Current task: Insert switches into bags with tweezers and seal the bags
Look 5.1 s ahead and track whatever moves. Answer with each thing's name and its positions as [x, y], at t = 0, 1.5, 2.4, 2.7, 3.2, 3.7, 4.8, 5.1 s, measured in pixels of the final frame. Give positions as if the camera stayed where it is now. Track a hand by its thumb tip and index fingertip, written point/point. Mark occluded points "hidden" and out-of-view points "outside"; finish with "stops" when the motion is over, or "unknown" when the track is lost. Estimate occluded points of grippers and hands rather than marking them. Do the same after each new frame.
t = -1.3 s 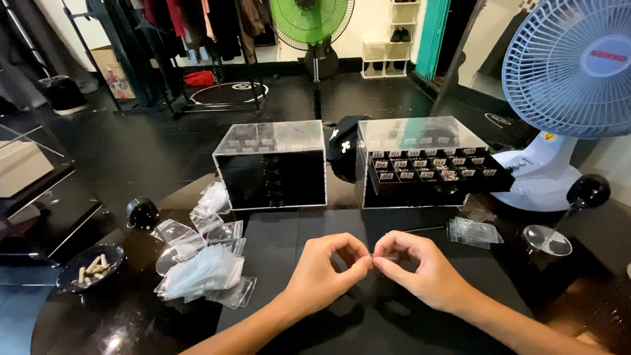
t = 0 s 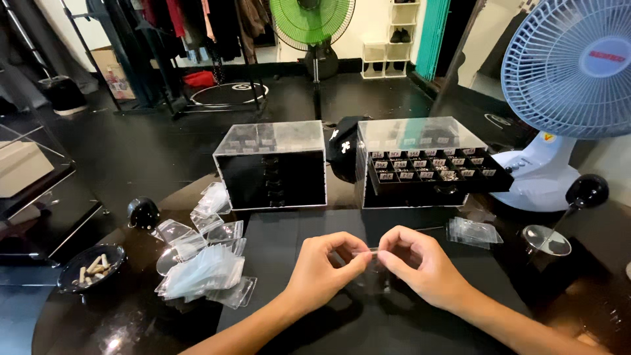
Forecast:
small clear zip bag: [374, 266] [460, 227] [478, 231] stops
small clear zip bag: [207, 221] [207, 221] hidden hidden [365, 238] [366, 238] [373, 259] [364, 253]
left hand: [371, 256]/[368, 262] [366, 273]/[371, 278] [197, 220]/[205, 215] [207, 189]/[200, 190] [362, 241]/[360, 237] [366, 255]/[382, 247] [383, 277]/[377, 244] [377, 268]/[371, 239]
right hand: [380, 254]/[382, 261] [462, 222]/[455, 213] [407, 242]/[401, 239] [405, 241]/[399, 237] [391, 262]/[390, 273] [387, 255]/[375, 256] [381, 260]/[385, 268] [388, 246]/[384, 251]

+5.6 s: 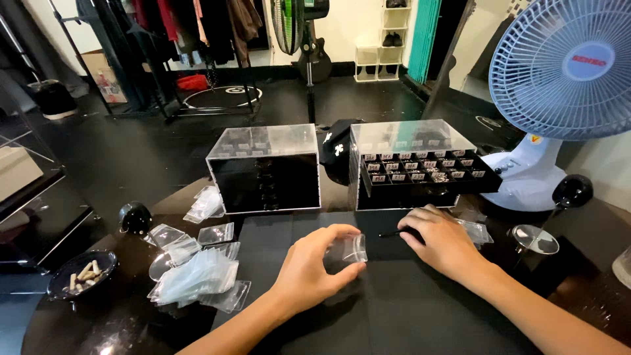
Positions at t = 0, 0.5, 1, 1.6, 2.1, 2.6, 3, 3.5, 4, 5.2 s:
black tweezers: [396, 233] [389, 228] [502, 150] [481, 158] [450, 183] [388, 232] [382, 240] [388, 231] hidden [407, 220]
small clear zip bag: [348, 249] [341, 245] [346, 249] [347, 251] [349, 251] [353, 255] [349, 252] [349, 253] [355, 258] [366, 255]
left hand: [362, 266]/[358, 236] [356, 257]/[348, 233] [362, 267]/[354, 239] [364, 269]/[357, 241] [367, 269]/[358, 240] [370, 275]/[362, 243] [367, 271]/[356, 238] [368, 273]/[356, 239] [378, 282]/[364, 245] [366, 263]/[366, 261]
right hand: [402, 234]/[402, 231] [401, 233]/[399, 234] [487, 151]/[495, 150] [464, 160]/[472, 161] [448, 181]/[448, 177] [383, 235]/[385, 234] [389, 247]/[377, 239] [397, 231]/[391, 226] [369, 259]/[371, 260] [378, 255]/[380, 259]

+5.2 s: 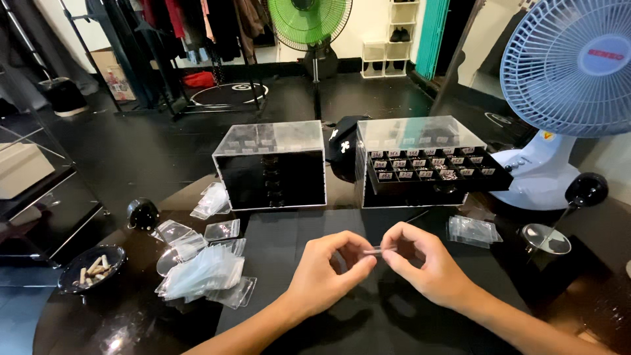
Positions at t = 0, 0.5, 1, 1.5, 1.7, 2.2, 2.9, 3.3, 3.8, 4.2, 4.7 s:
small clear zip bag: [372, 252] [373, 256] [374, 253] [373, 268] [377, 256] [460, 220] [473, 230] stops
small clear zip bag: [222, 230] [222, 230] [222, 230] [222, 230] [222, 230] [222, 230] [228, 229] [231, 229] [254, 202] [368, 262] [369, 280]
left hand: [372, 260]/[372, 259] [371, 259]/[369, 263] [371, 254]/[369, 261] [367, 252]/[367, 256] [368, 253]/[374, 252] [366, 261]/[373, 266] [242, 209]/[231, 215] [216, 226]/[232, 222] [237, 200]/[248, 202] [367, 248]/[372, 250] [378, 262]/[381, 264]
right hand: [384, 253]/[386, 257] [379, 259]/[380, 263] [385, 249]/[385, 256] [383, 247]/[382, 254] [387, 239]/[387, 245] [459, 207]/[454, 210] [400, 246]/[396, 247] [403, 244]/[400, 246] [403, 242]/[399, 243] [390, 259]/[388, 265] [382, 265]/[388, 281]

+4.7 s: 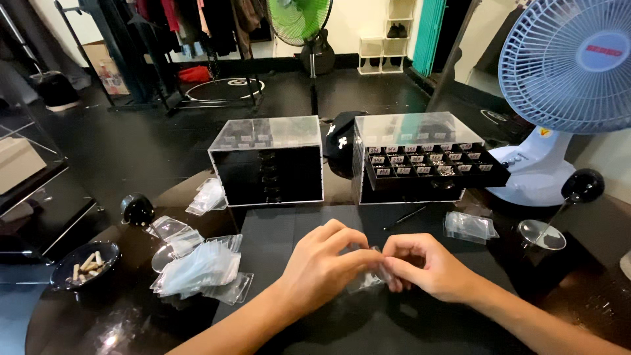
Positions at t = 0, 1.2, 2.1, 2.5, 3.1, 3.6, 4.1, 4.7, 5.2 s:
black tweezers: [404, 217] [404, 217] [386, 221] [460, 176] [484, 154] [486, 153] [481, 155] [448, 181] [391, 225]
small clear zip bag: [369, 275] [371, 260] [347, 244] [348, 245] [353, 247] stops
left hand: [377, 257]/[380, 259] [382, 272]/[384, 240] [365, 254]/[359, 228] [364, 254]/[358, 231] [368, 261]/[363, 239] [368, 264]/[363, 239] [368, 263]/[362, 240] [366, 261]/[360, 234] [370, 265]/[364, 238]
right hand: [380, 261]/[386, 276] [385, 245]/[387, 260] [400, 226]/[398, 224] [452, 191]/[449, 187] [473, 157]/[475, 155] [480, 154]/[485, 152] [473, 157]/[475, 155] [451, 182]/[449, 178] [403, 226]/[394, 222]

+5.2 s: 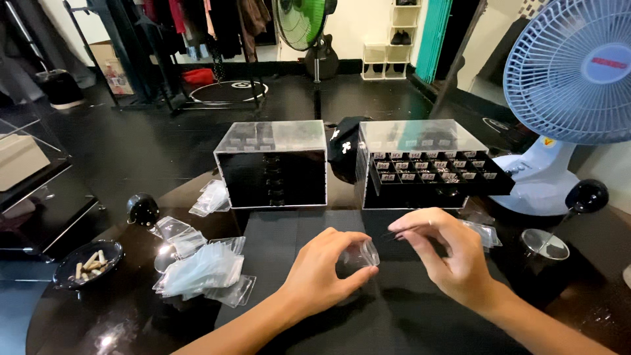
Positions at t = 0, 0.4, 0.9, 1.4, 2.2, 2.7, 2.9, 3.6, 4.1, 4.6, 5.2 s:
black tweezers: [404, 231] [400, 231] hidden hidden hidden hidden hidden hidden hidden [419, 237] [419, 237]
small clear zip bag: [360, 256] [357, 253] [367, 254] [383, 255] [378, 255] [376, 260] [375, 259] [378, 272] [404, 245] [456, 225] [477, 232]
left hand: [374, 270]/[369, 243] [372, 268]/[366, 240] [378, 270]/[372, 242] [372, 260]/[366, 271] [373, 259]/[368, 263] [372, 263]/[371, 265] [371, 259]/[369, 264] [370, 253]/[368, 260] [368, 255]/[371, 247] [360, 256]/[362, 247] [190, 224]/[197, 219]
right hand: [409, 232]/[400, 228] [404, 238]/[396, 227] [373, 271]/[373, 249] [380, 258]/[379, 263] [381, 251]/[384, 258] [378, 256]/[379, 261] [378, 258]/[378, 262] [382, 251]/[385, 259] [407, 228]/[395, 233] [465, 217]/[454, 220] [405, 243]/[400, 236]

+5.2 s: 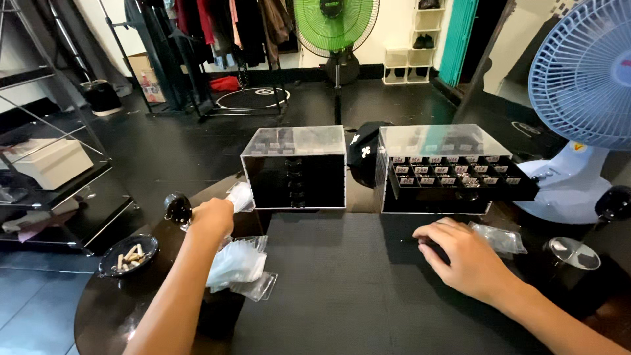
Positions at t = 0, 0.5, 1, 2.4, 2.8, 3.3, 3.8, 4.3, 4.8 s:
black tweezers: [433, 241] [433, 241] [433, 241] [433, 241] [433, 241] [433, 241] [433, 241] [429, 238] [413, 224]
small clear zip bag: hidden hidden [358, 264] [390, 288] [384, 291] [382, 289] [399, 276] [368, 250] [368, 247]
left hand: [216, 224]/[222, 219] [222, 217]/[229, 211] [374, 247]/[376, 226] [397, 271]/[397, 270] [389, 272]/[389, 270] [377, 261]/[388, 268] [408, 285]/[410, 256] [384, 258]/[380, 238] [383, 258]/[381, 238]
right hand: [422, 248]/[417, 241] [426, 244]/[421, 240] [408, 254]/[399, 258] [399, 270]/[398, 282] [393, 274]/[394, 284] [393, 272]/[395, 279] [398, 269]/[410, 274] [429, 242]/[423, 232] [424, 235]/[426, 236]

